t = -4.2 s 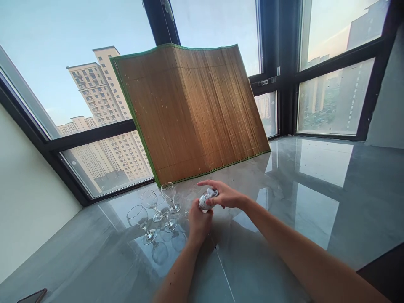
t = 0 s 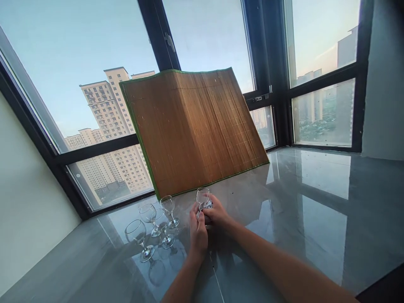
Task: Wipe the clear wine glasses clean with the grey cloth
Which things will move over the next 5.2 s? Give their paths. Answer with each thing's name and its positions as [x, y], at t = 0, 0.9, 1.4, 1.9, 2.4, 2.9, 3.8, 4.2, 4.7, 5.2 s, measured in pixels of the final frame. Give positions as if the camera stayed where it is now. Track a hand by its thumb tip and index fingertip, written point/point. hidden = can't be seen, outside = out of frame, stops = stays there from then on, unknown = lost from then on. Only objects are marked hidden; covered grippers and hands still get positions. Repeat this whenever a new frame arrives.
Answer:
grey cloth: [206, 205] [225, 194] [234, 181] [207, 202] [214, 208] [216, 208] [207, 198] [205, 199] [200, 208] [201, 207]
clear wine glass: [203, 201] [221, 189] stops
clear wine glass: [164, 229] [164, 229] [164, 229] [164, 228] [164, 228] [164, 228] [191, 212] [196, 213] stops
left hand: [201, 210]/[198, 204] [203, 214]/[203, 213] [205, 218]/[205, 211] [176, 215]/[155, 210] [170, 217]/[148, 221] [172, 221]/[159, 222] [194, 216]/[185, 206] [198, 221]/[193, 204] [196, 222]/[191, 210] [195, 222]/[190, 210]
right hand: [205, 211]/[202, 197] [225, 197]/[227, 186] [233, 183]/[239, 174] [209, 204]/[204, 197] [220, 210]/[215, 203] [221, 210]/[217, 204] [210, 200]/[207, 188] [208, 200]/[209, 184] [206, 206]/[198, 197] [202, 205]/[204, 191]

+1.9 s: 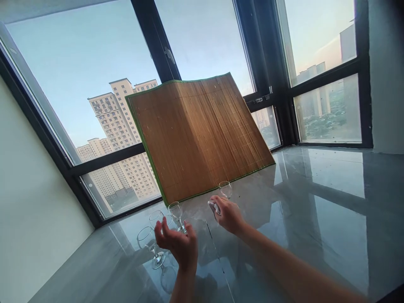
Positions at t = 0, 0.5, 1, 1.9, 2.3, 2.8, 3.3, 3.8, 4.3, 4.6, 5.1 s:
grey cloth: [215, 207] [222, 213] [224, 213] [214, 204] [212, 204] [207, 214] [209, 212] [208, 218] [209, 223] [210, 222] [211, 217]
clear wine glass: [174, 234] [174, 234] [174, 234] [199, 218] [204, 219] [203, 220] [203, 220] [205, 221] [206, 224] [208, 224] [208, 221]
left hand: [185, 222]/[164, 217] [179, 224]/[159, 228] [182, 227]/[169, 229] [203, 222]/[193, 212] [206, 227]/[201, 210] [204, 228]/[199, 216] [204, 228]/[198, 216] [205, 229]/[200, 216] [206, 231]/[203, 217] [211, 229]/[207, 216] [213, 225]/[207, 213]
right hand: [216, 209]/[211, 203] [228, 215]/[222, 208] [229, 215]/[225, 208] [217, 206]/[213, 193] [215, 205]/[215, 189] [214, 212]/[205, 202] [210, 211]/[211, 196] [211, 214]/[204, 207] [209, 226]/[200, 211] [206, 214]/[203, 209] [210, 208]/[207, 205]

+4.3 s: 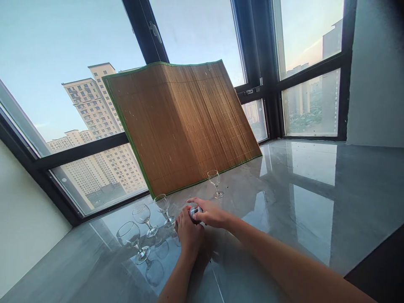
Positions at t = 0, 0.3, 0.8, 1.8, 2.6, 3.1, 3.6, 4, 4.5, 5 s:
grey cloth: [196, 214] [197, 213] [198, 208] [196, 207] [197, 206] [203, 194] [199, 212] [198, 210] [206, 193] [206, 188]
clear wine glass: [193, 215] [195, 215] [195, 212] [193, 211] [193, 209] [188, 208] [183, 207] [179, 209] [181, 207] [188, 207]
left hand: [193, 222]/[191, 209] [198, 220]/[194, 208] [201, 216]/[194, 204] [197, 213]/[191, 202] [199, 214]/[192, 202] [192, 209]/[183, 203] [188, 209]/[187, 207] [186, 207]/[185, 205] [190, 206]/[185, 205] [197, 207]/[192, 206]
right hand: [195, 217]/[187, 203] [193, 205]/[191, 201] [197, 199]/[194, 196] [198, 207]/[194, 195] [200, 203]/[195, 196] [208, 191]/[206, 186] [199, 209]/[195, 202] [198, 211]/[198, 205] [206, 194]/[208, 185] [206, 190]/[212, 176]

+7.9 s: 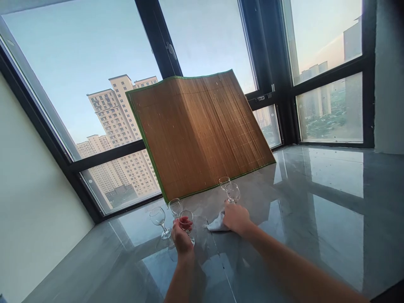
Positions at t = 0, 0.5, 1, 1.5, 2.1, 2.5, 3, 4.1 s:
grey cloth: [218, 223] [210, 210] [208, 214] [207, 214] [209, 217] [208, 212] stops
clear wine glass: [186, 225] [190, 220] [199, 220] [200, 220] [201, 220] [201, 217] stops
left hand: [177, 218]/[187, 219] [178, 218]/[185, 216] [191, 216]/[194, 214] [190, 217]/[194, 214] [197, 217]/[198, 214] [198, 215]/[194, 213] [203, 216]/[197, 213] [190, 214]/[196, 221]
right hand: [229, 215]/[225, 205] [215, 208]/[214, 193] [206, 213]/[206, 201] [206, 215]/[209, 196] [209, 218]/[206, 197] [210, 216]/[208, 196] [212, 214]/[210, 195] [211, 211]/[210, 197]

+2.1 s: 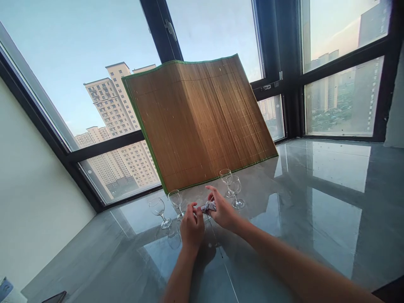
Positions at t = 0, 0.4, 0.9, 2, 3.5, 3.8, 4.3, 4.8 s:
grey cloth: [208, 208] [207, 204] [208, 204] [208, 204] [212, 201] [211, 197] [209, 205] [203, 242]
clear wine glass: [200, 211] [200, 208] [201, 208] [200, 207] [188, 205] [190, 206] [194, 204] [194, 204]
left hand: [196, 208]/[197, 205] [197, 206]/[193, 204] [202, 207]/[196, 204] [189, 205]/[195, 212] [193, 202]/[184, 200] [198, 206]/[187, 199] [184, 211]/[180, 206] [177, 212]/[173, 211]
right hand: [208, 209]/[206, 189] [209, 207]/[208, 188] [211, 205]/[210, 186] [210, 202]/[209, 188] [214, 201]/[212, 187] [217, 197]/[215, 183] [213, 208]/[205, 200] [208, 235]/[191, 224]

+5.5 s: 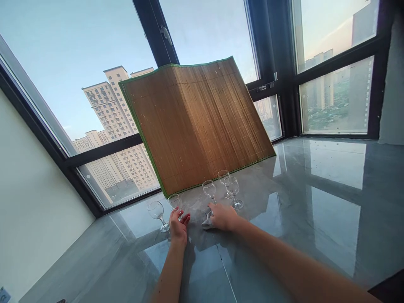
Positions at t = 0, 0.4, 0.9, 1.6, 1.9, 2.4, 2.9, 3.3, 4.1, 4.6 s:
grey cloth: [208, 221] [207, 218] [208, 219] [206, 200] [204, 204] [205, 201] [206, 199] [203, 202] stops
clear wine glass: [210, 193] [212, 189] [211, 187] [210, 184] stops
clear wine glass: [177, 206] [180, 204] [182, 205] [196, 208] stops
left hand: [180, 210]/[178, 208] [183, 208]/[182, 206] [186, 207]/[184, 206] [196, 212]/[195, 207] [197, 214]/[195, 207] [193, 210]/[198, 211] [195, 210]/[198, 210] [197, 209]/[198, 207] [200, 210]/[197, 205] [201, 210]/[198, 205]
right hand: [213, 217]/[208, 212] [213, 214]/[210, 206] [214, 215]/[213, 207] [211, 200]/[206, 188] [210, 204]/[205, 193] [208, 200]/[206, 190] [213, 200]/[207, 186] [211, 201]/[206, 187] [213, 197]/[210, 186] [214, 196]/[212, 188]

